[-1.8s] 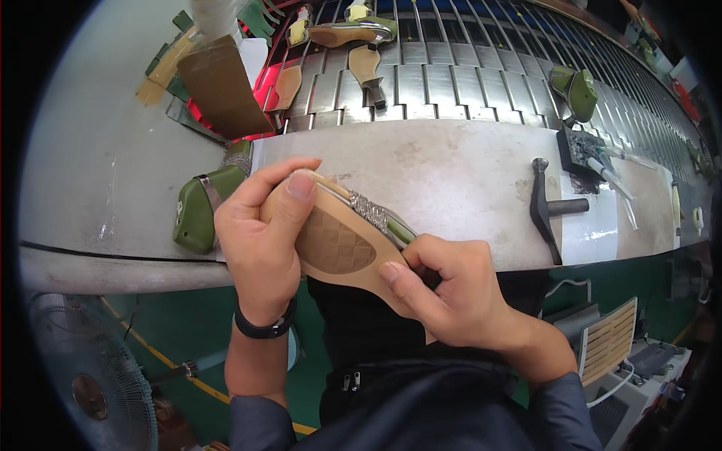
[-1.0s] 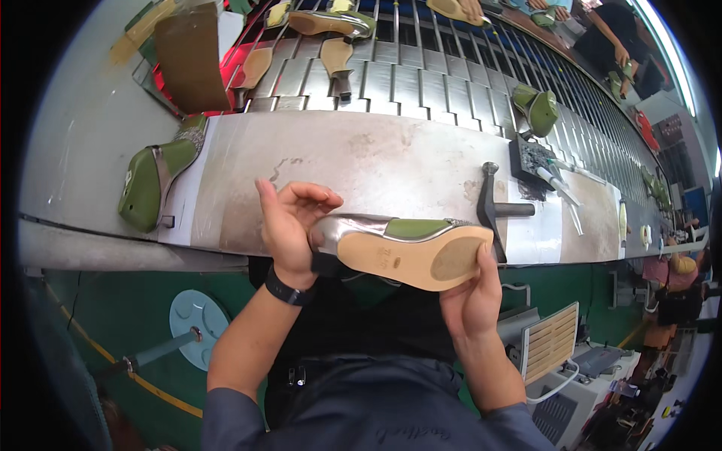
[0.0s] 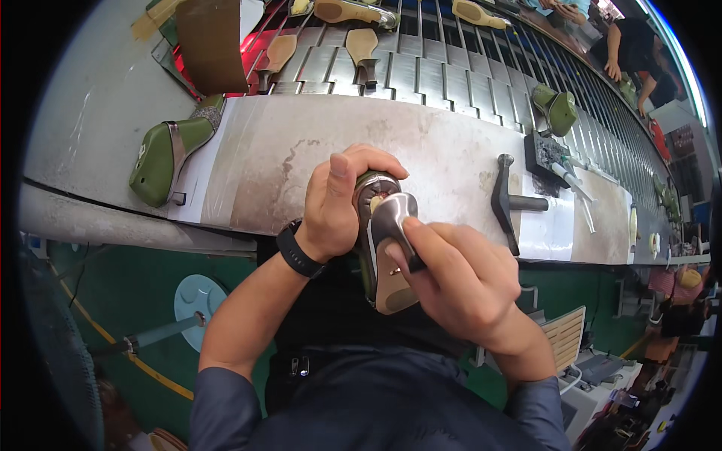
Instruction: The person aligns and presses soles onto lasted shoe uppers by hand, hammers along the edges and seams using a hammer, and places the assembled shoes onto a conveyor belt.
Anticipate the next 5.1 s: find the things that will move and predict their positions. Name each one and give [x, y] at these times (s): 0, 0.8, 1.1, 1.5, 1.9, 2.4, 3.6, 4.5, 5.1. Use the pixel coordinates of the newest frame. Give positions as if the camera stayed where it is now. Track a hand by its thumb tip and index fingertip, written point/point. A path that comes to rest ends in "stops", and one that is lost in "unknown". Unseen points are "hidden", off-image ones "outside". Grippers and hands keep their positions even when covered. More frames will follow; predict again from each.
green lasted shoe with silver heel and tan sole: [386, 242] [376, 216] [384, 211] [391, 202] [391, 200] [388, 202] [390, 203] [378, 196] [377, 193]
left hand: [333, 146]/[398, 171] [332, 116]/[388, 148] [383, 103]/[403, 128] [407, 115]/[411, 123] [409, 115]/[411, 121] [406, 103]/[407, 119] [393, 104]/[406, 121] [373, 244]/[359, 184] [371, 242]/[363, 191]
right hand: [406, 240]/[415, 216] [381, 194]/[389, 166] [386, 161]/[390, 138] [393, 177]/[411, 189] [395, 183]/[422, 192] [391, 183]/[411, 180] [383, 185]/[392, 161] [406, 207]/[411, 157] [380, 228]/[387, 162]

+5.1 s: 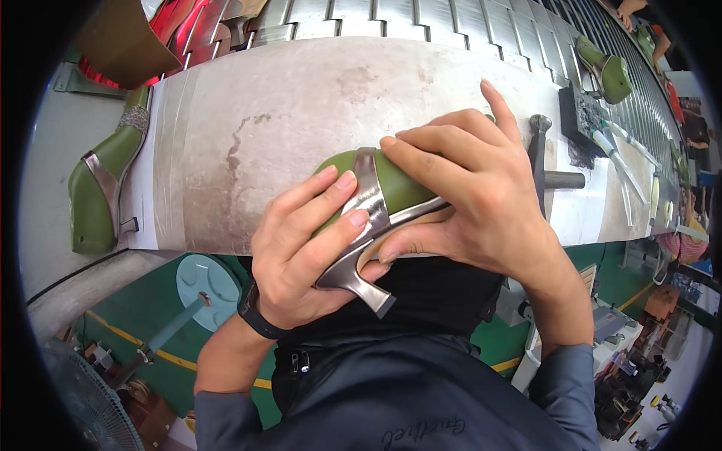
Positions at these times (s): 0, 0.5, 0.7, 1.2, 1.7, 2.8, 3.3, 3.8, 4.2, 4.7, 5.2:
green lasted shoe with silver heel and tan sole: [384, 197] [388, 181] [396, 175] [412, 171] [425, 168] [419, 160] [412, 162] [410, 177] [395, 178] [403, 181] [404, 181]
black cobbler's hammer: [547, 178] [547, 178] [547, 178] [548, 186] [571, 223] [586, 108] [530, 239] [486, 288] [451, 287] [436, 301] [594, 216]
left hand: [380, 262]/[363, 206] [397, 266]/[354, 176] [387, 268]/[354, 154] [413, 205]/[404, 124] [422, 208]/[463, 92] [419, 217]/[458, 98] [422, 213]/[458, 95] [410, 206]/[420, 89] [394, 195]/[395, 133] [394, 198]/[396, 135] [448, 190]/[425, 90]
right hand: [393, 249]/[396, 145] [403, 218]/[394, 118] [470, 159]/[506, 92] [548, 187]/[531, 162] [521, 204]/[529, 165] [531, 111]/[519, 88] [470, 234]/[482, 191] [444, 254]/[457, 216] [422, 281]/[425, 241] [411, 294]/[407, 265] [551, 197]/[555, 150]

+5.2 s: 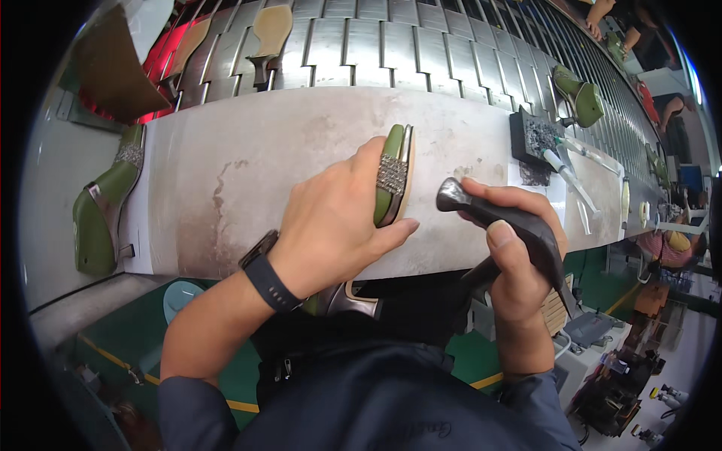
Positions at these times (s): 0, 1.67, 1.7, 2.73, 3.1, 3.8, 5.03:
green lasted shoe with silver heel and tan sole: [367, 214] [339, 234] [338, 236] [301, 217] [299, 221] [304, 217] [318, 220]
black cobbler's hammer: [510, 235] [619, 428] [609, 438] [414, 280] [405, 321] [416, 323] [321, 124]
left hand: [405, 220]/[383, 135] [428, 284]/[468, 215] [431, 290]/[462, 225] [360, 279]/[329, 259] [338, 270]/[331, 259] [340, 273]/[334, 261] [351, 286]/[346, 275]
right hand: [486, 221]/[490, 181] [519, 360]/[530, 292] [515, 371]/[524, 297] [402, 274]/[389, 248] [382, 318]/[372, 291] [390, 331]/[390, 290] [331, 162]/[333, 161]

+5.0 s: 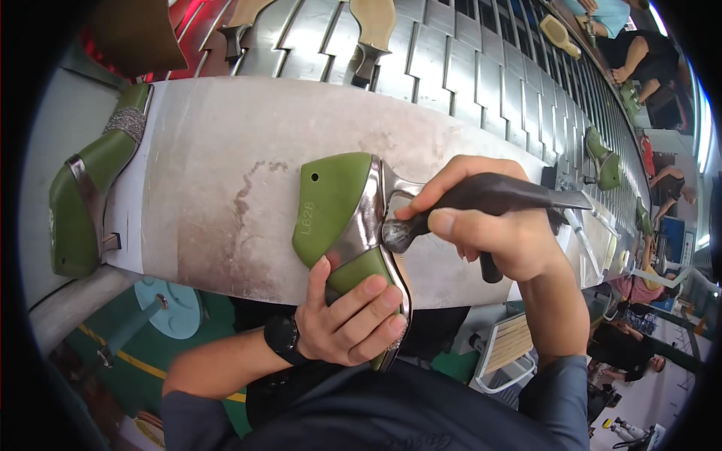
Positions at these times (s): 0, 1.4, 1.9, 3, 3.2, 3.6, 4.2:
green lasted shoe with silver heel and tan sole: [355, 242] [322, 253] [336, 302] [531, 97] stops
green lasted shoe with silver heel and tan sole: [92, 186] [92, 186] [92, 186] [105, 168] [197, 191] [314, 220] [352, 243]
black cobbler's hammer: [485, 201] [487, 272] [517, 293] [517, 293] [517, 293] [475, 276] [434, 356]
left hand: [391, 320]/[400, 316] [348, 338]/[282, 277] [172, 261]/[253, 201] [72, 202]/[69, 192] [130, 243]/[155, 224] [276, 241]/[264, 195] [358, 245]/[355, 192]
right hand: [436, 214]/[424, 205] [464, 255]/[474, 223] [443, 288]/[374, 267] [479, 183]/[488, 170] [471, 207]/[483, 192] [462, 236]/[477, 211] [413, 307]/[433, 272]

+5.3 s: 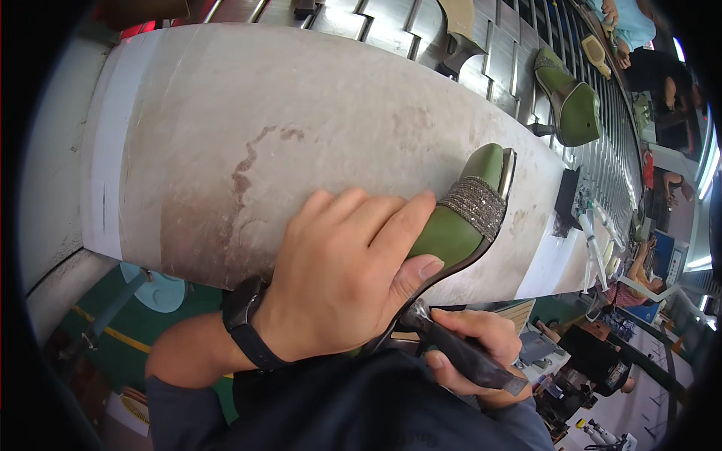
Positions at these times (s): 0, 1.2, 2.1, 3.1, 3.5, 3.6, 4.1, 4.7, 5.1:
green lasted shoe with silver heel and tan sole: [423, 242] [505, 250] [396, 251] [394, 249] [388, 244] [394, 248] [370, 248] [553, 114] [561, 74]
black cobbler's hammer: [460, 352] [528, 296] [531, 284] [527, 270] [532, 260] [529, 272] [519, 231] [512, 235] [512, 235]
left hand: [428, 258]/[422, 198] [507, 273]/[524, 157] [393, 314]/[412, 322] [405, 342]/[425, 341] [394, 322]/[415, 326] [391, 314]/[412, 319] [367, 336]/[335, 296] [319, 260]/[320, 227] [311, 203]/[302, 133]
right hand: [420, 350]/[436, 306] [496, 257]/[490, 246] [488, 273]/[481, 246] [480, 280]/[482, 247] [476, 268]/[476, 242] [477, 277]/[478, 249] [515, 253]/[540, 236] [579, 162]/[557, 118] [574, 81]/[594, 81]

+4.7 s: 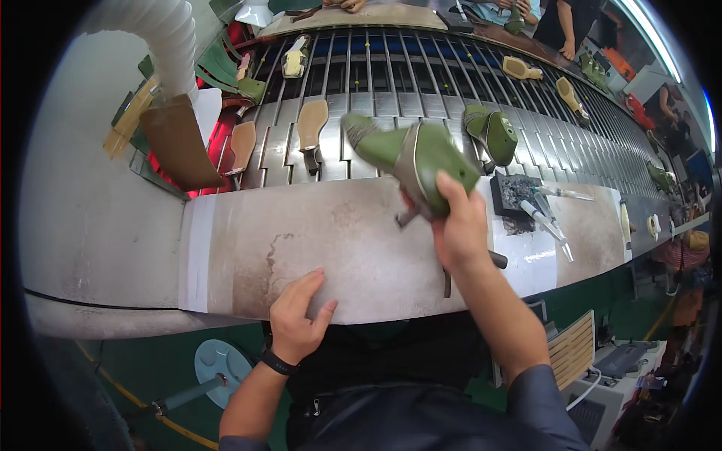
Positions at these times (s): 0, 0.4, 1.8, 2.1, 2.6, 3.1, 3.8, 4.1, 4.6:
green lasted shoe with silver heel and tan sole: [415, 160] [447, 123] stops
green lasted upper with silver straps, no sole: [294, 59] [294, 59] [296, 60] [286, 92] [267, 243] [253, 251] [298, 298] [302, 300] [291, 321]
tan sole with heel: [311, 131] [311, 131] [392, 149] [398, 150] [378, 206] [360, 216] [359, 212] [359, 224] [356, 224]
left hand: [329, 297]/[320, 274] [317, 266]/[301, 230] [298, 72]/[272, 58] [279, 128]/[244, 99] [257, 287]/[214, 263] [243, 288]/[214, 267] [338, 363]/[345, 360] [335, 358]/[341, 346] [316, 366]/[309, 345]
right hand: [442, 173]/[428, 159] [445, 123]/[463, 108] [395, 171]/[393, 164] [394, 159]/[398, 151] [373, 261]/[375, 242] [359, 227]/[375, 260] [340, 237]/[369, 263] [365, 260]/[376, 252] [371, 291]/[384, 264]

